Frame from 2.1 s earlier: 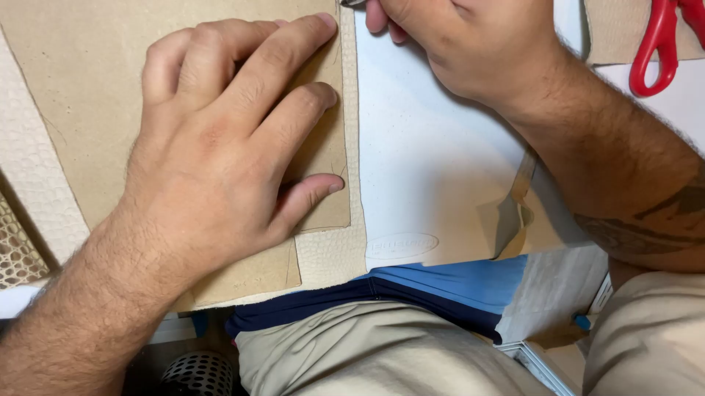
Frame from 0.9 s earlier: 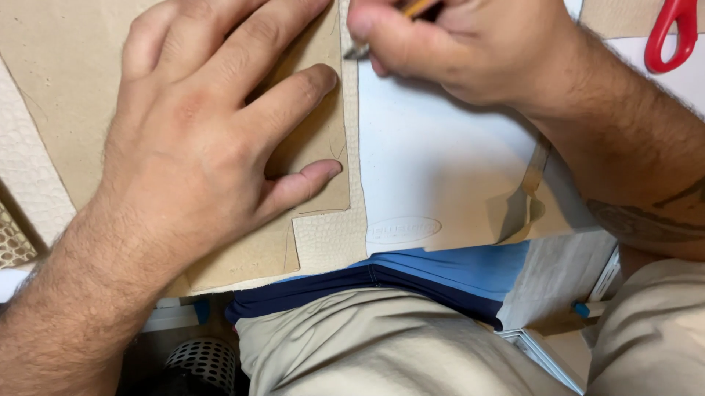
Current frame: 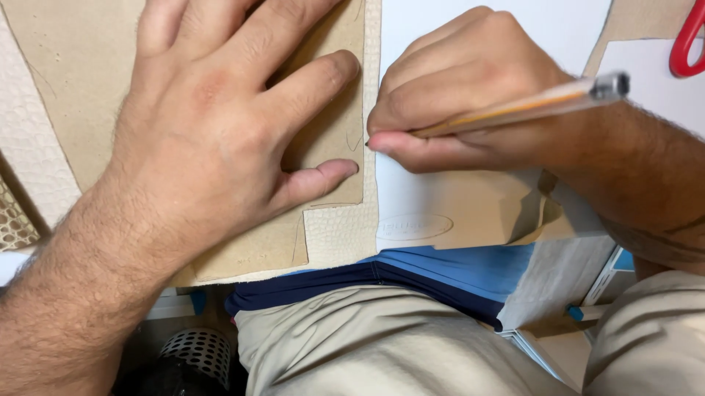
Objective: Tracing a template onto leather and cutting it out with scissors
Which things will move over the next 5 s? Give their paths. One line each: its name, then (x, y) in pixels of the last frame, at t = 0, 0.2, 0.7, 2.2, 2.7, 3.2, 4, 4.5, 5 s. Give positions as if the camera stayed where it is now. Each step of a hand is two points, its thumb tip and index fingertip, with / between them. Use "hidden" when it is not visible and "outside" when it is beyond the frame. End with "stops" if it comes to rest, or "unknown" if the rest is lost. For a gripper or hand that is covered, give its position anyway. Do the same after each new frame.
orange and clear ballpoint pen: (501, 113) (485, 149) (466, 195) (475, 254) (457, 256) (442, 259) (437, 260) (411, 265) (403, 265)
brown cardboard template: (110, 55) (110, 55) (110, 55) (110, 55) (110, 55) (110, 55) (110, 55) (110, 55) (311, 180)
gold crocodile-pattern leather sheet with beige back: (28, 132) (28, 132) (28, 132) (28, 132) (28, 132) (28, 132) (28, 132) (28, 132) (16, 243)
left hand: (346, 178)/(329, 76) (354, 196)/(330, 70) (347, 196)/(330, 67) (306, 234)/(337, 205) (304, 226)/(339, 198) (295, 235)/(340, 194) (299, 228)/(340, 184) (298, 231)/(336, 182) (296, 226)/(262, 207)
right hand: (366, 153)/(388, 154) (366, 190)/(391, 184) (371, 204)/(386, 198) (385, 233)/(395, 235) (369, 230)/(379, 228) (354, 235)/(368, 237) (350, 230)/(362, 235) (328, 237)/(340, 245) (312, 239)/(329, 244)

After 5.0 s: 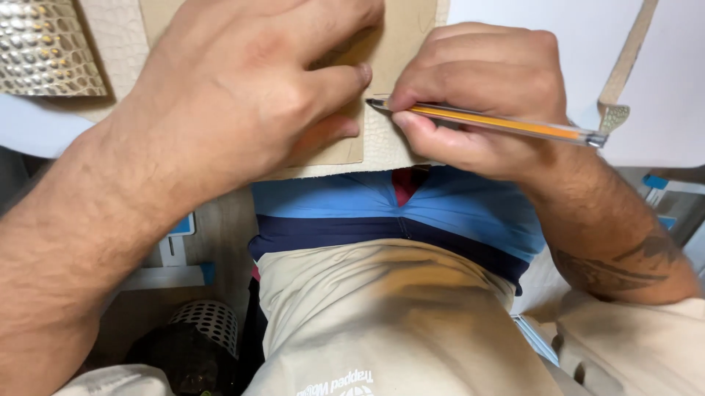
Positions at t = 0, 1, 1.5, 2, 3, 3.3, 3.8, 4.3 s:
orange and clear ballpoint pen: (487, 122) (532, 95) (447, 65) (438, 64) (442, 109) (457, 94) (454, 118) (439, 151)
brown cardboard template: (397, 27) (377, 52) (363, 66) stops
gold crocodile-pattern leather sheet with beige back: (116, 33) (110, 49) (114, 57) stops
left hand: (357, 115)/(329, 82) (332, 147)/(355, 73) (332, 145)/(356, 71) (331, 144)/(356, 66) (335, 152)/(357, 69) stops
right hand: (392, 96)/(403, 112) (421, 87)/(426, 88) (392, 83)/(390, 97) (386, 82)/(388, 93) (366, 136)/(381, 143) (368, 139)/(381, 144) (366, 146)/(380, 150) (357, 167)/(372, 172)

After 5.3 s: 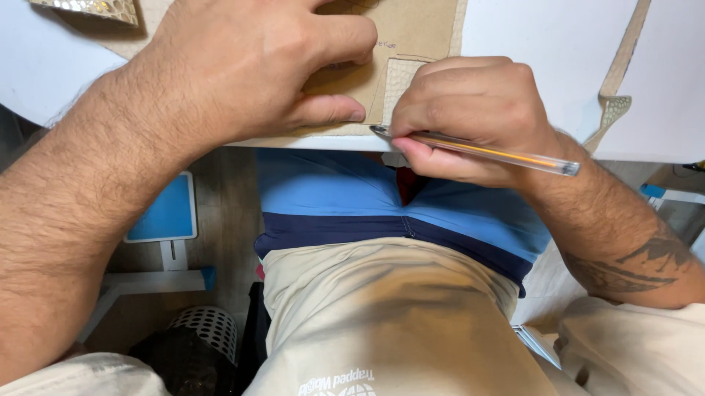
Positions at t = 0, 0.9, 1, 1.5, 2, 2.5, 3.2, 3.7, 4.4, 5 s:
orange and clear ballpoint pen: (474, 148) (456, 153) (429, 153) (438, 151) (403, 153) (380, 152) (369, 153) (359, 158) (655, 171) outside
left hand: (352, 110)/(325, 59) (329, 113)/(350, 65) (331, 114)/(352, 66) (327, 115)/(327, 79) (327, 102)/(324, 72) (333, 98)/(321, 77) (338, 82)/(324, 75) (343, 88)/(324, 82) (358, 96)/(361, 58) (451, 171)/(382, 70)
right hand: (394, 132)/(401, 140) (364, 139)/(373, 140) (349, 137)/(355, 140) (341, 133)/(354, 139) (313, 139)/(324, 133) (301, 138)/(312, 133) (286, 133)/(303, 132) (284, 139)/(296, 136) (558, 122)/(570, 106) (228, 82)/(245, 90)

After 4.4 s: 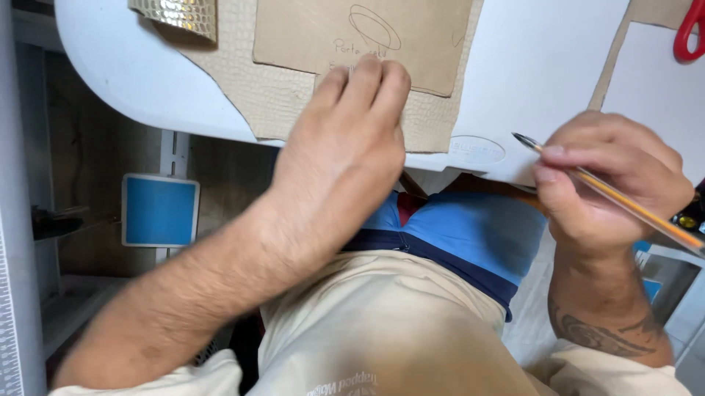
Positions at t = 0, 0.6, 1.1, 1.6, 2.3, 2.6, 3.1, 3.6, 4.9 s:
orange and clear ballpoint pen: (611, 195) (348, 43) (352, 62) (350, 63) (358, 99) (370, 84) (371, 50) (358, 29) (376, 26)
left hand: (385, 120)/(389, 91) (452, 193)/(401, 103) (445, 188)/(406, 117) (443, 186)/(406, 118) (449, 187)/(421, 115) (449, 189)/(419, 109) (443, 189)/(411, 107) (443, 191)/(407, 111) (436, 189)/(404, 105)
right hand: (539, 153)/(549, 143) (295, 97)/(301, 105) (294, 105)/(299, 110) (297, 105)/(302, 109) (292, 114)/(306, 113) (298, 94)/(314, 99) (299, 81)/(317, 91) (291, 78)/(310, 86) (310, 56)/(324, 67)

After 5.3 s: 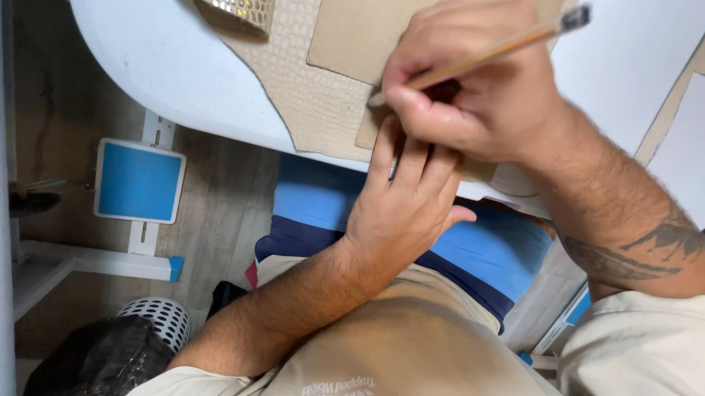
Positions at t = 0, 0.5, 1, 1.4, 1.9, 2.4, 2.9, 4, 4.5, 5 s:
orange and clear ballpoint pen: (478, 58) (484, 61) (490, 118) (491, 116) (486, 113) (447, 101) (433, 94) (410, 85) (416, 88) (487, 41)
left hand: (468, 220)/(457, 133) (481, 226)/(456, 130) (481, 231)/(456, 124) (477, 229)/(457, 123) (471, 228)/(456, 124) (470, 224)/(457, 121) (471, 224)/(456, 120) (470, 217)/(453, 128) (470, 217)/(444, 147) (474, 222)/(453, 113)
right hand: (388, 70)/(399, 85) (395, 67)/(409, 77) (416, 106)/(423, 103) (411, 96)/(419, 97) (397, 88)/(410, 96) (370, 79)/(387, 86) (361, 78)/(381, 83) (335, 67)/(358, 76) (336, 65)/(362, 77) (381, 34)/(392, 27)

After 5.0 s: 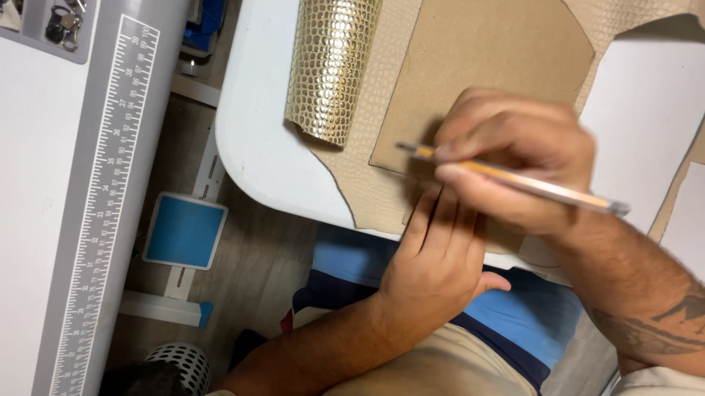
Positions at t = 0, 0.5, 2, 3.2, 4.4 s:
orange and clear ballpoint pen: (509, 177) (464, 59) (440, 84) (463, 58) outside
left hand: (503, 289)/(481, 199) (480, 192)/(475, 187) (487, 214)/(465, 151) (487, 209)/(455, 157) (496, 189)/(464, 142)
right hand: (433, 168)/(440, 161) (405, 95)/(400, 107) (378, 129)/(379, 132) (391, 92)/(397, 103) outside

